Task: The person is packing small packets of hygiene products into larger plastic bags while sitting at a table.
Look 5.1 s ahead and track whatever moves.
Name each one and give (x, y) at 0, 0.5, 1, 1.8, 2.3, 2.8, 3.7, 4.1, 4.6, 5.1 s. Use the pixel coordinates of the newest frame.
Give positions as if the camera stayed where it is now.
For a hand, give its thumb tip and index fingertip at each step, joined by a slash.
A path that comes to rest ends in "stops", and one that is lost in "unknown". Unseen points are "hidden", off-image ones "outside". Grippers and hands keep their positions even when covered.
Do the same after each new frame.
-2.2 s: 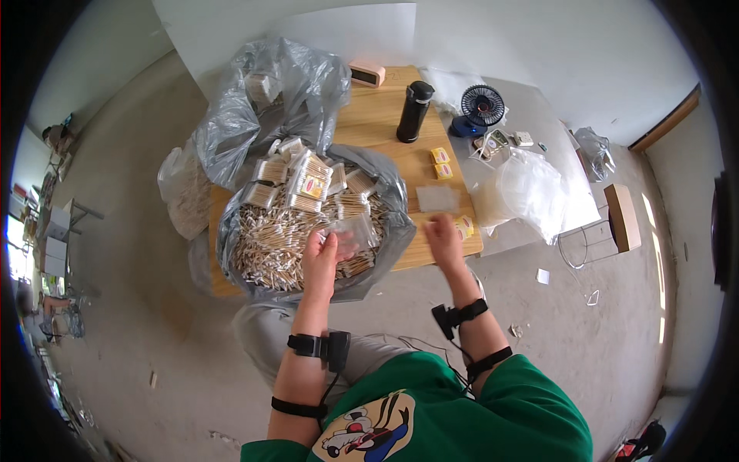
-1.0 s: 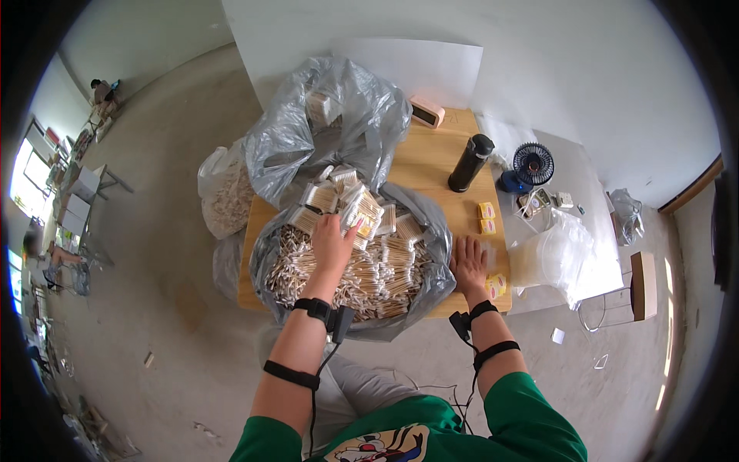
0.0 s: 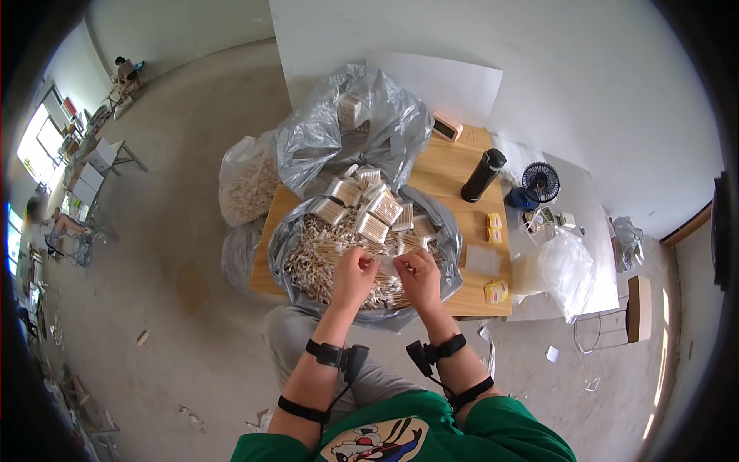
clear cotton swab pouch: (386, 263) (381, 282) (388, 282) (398, 266) (387, 265) (387, 272) (380, 279) (377, 282) (362, 269) (334, 268)
yellow paper label: hidden hidden hidden (388, 264) (387, 269) (387, 275) (377, 280) (378, 282) (365, 271) (338, 268)
bunch of cotton swabs: (386, 266) hidden hidden (392, 265) (386, 271) (386, 276) (380, 280) (379, 282) (371, 270) (381, 263)
left hand: (381, 260)/(370, 257) (378, 277)/(381, 284) (386, 284)/(381, 284) (387, 275)/(377, 272) (378, 266)/(374, 259) (377, 260)/(374, 264) (361, 258)/(360, 273) (360, 260)/(354, 275) (346, 253)/(341, 268) (319, 249)/(315, 261)
right hand: (397, 265)/(398, 262) (390, 288)/(389, 278) (394, 289)/(394, 276) (412, 271)/(413, 266) (402, 264)/(403, 251) (400, 254)/(402, 257) (396, 267)/(393, 269) (393, 263)/(389, 270) (384, 253)/(385, 262) (392, 248)/(398, 247)

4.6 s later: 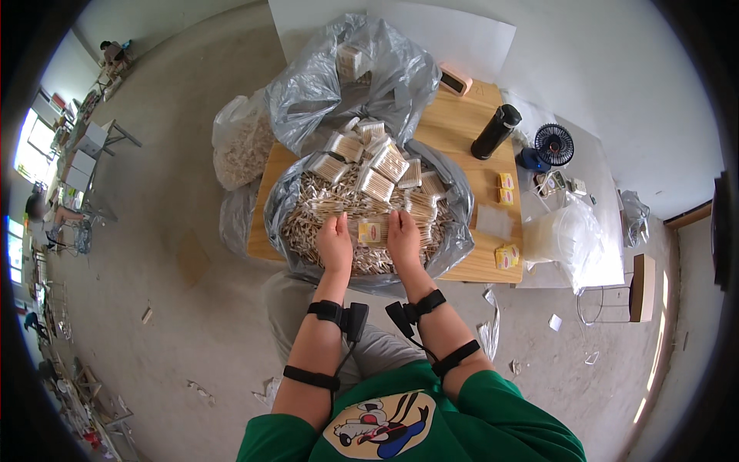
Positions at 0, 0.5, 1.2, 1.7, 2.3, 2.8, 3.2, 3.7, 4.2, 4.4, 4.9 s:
clear cotton swab pouch: (367, 231) (336, 231) (374, 230) (392, 246) (478, 242) (494, 220) stops
clear cotton swab pouch: (376, 185) (376, 185) (376, 185) (376, 185) (376, 185) (376, 185) (376, 185) (373, 197) (402, 228) (400, 244) (398, 248)
yellow paper label: (369, 232) (340, 229) (399, 237) (500, 253) (506, 257) stops
bunch of cotton swabs: (376, 231) (386, 224) (414, 212) (414, 212) hidden hidden hidden hidden hidden hidden hidden
bunch of cotton swabs: (376, 185) (376, 185) (376, 185) (376, 185) (376, 185) (376, 185) (376, 185) (375, 198) (405, 228) (402, 244) (398, 251)
left hand: (349, 213)/(343, 230) (319, 209)/(315, 222) (353, 210)/(348, 216) (375, 219)/(375, 225) (395, 227)/(397, 237) (363, 213)/(356, 212) (366, 183)/(350, 182) (362, 199)/(352, 195) (379, 224)/(379, 229) (386, 239)/(385, 248) (396, 249)/(392, 254)
right hand: (390, 212)/(391, 222) (399, 208)/(406, 207) (407, 233)/(408, 235) (502, 258)/(509, 256) (478, 245)/(483, 239) (478, 224)/(490, 207) unknown

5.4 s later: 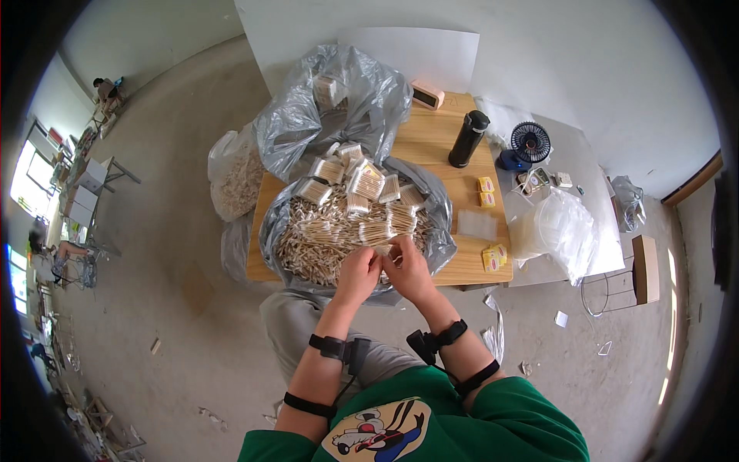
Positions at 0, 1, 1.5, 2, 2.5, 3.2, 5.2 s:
clear cotton swab pouch: (382, 253) (375, 240) (371, 242) (372, 244) (365, 242) (355, 233) (348, 253)
bunch of cotton swabs: (382, 255) (373, 240) (373, 249) (374, 248) (370, 247) (358, 237) (366, 252)
left hand: (379, 257)/(373, 259) (356, 240)/(359, 246) (366, 242)/(362, 234) (360, 231)/(360, 230) (343, 228)/(345, 228) (335, 227)/(337, 233) (323, 243)/(321, 257)
right hand: (391, 257)/(395, 242) (397, 248)/(398, 239) (377, 232)/(380, 232) (384, 224)/(386, 229) (377, 223)/(378, 225) (375, 232)/(367, 239) (380, 236)/(381, 245)

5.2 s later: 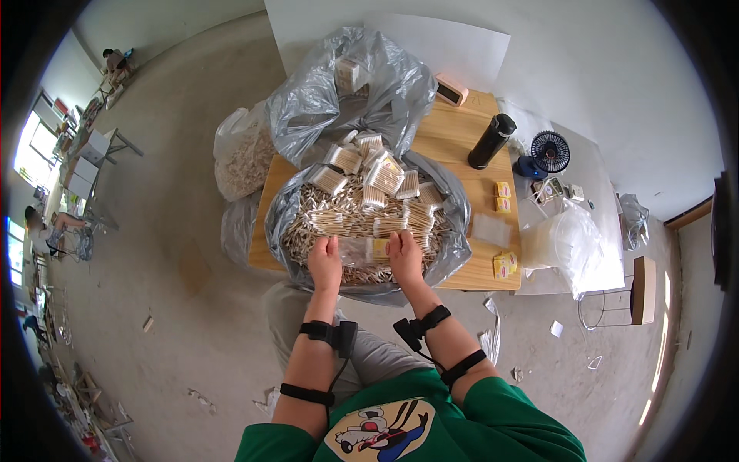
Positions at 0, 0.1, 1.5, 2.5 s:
clear cotton swab pouch: (360, 249) (351, 248) (335, 242) (349, 232)
yellow paper label: (380, 248) (381, 245) (395, 236) (499, 263)
left hand: (333, 235)/(330, 249) (328, 234)/(325, 248) (309, 231)/(313, 247) (323, 226)/(330, 234)
right hand: (394, 233)/(393, 242) (393, 234)/(394, 242) (402, 242)/(403, 235) (505, 263)/(510, 257)

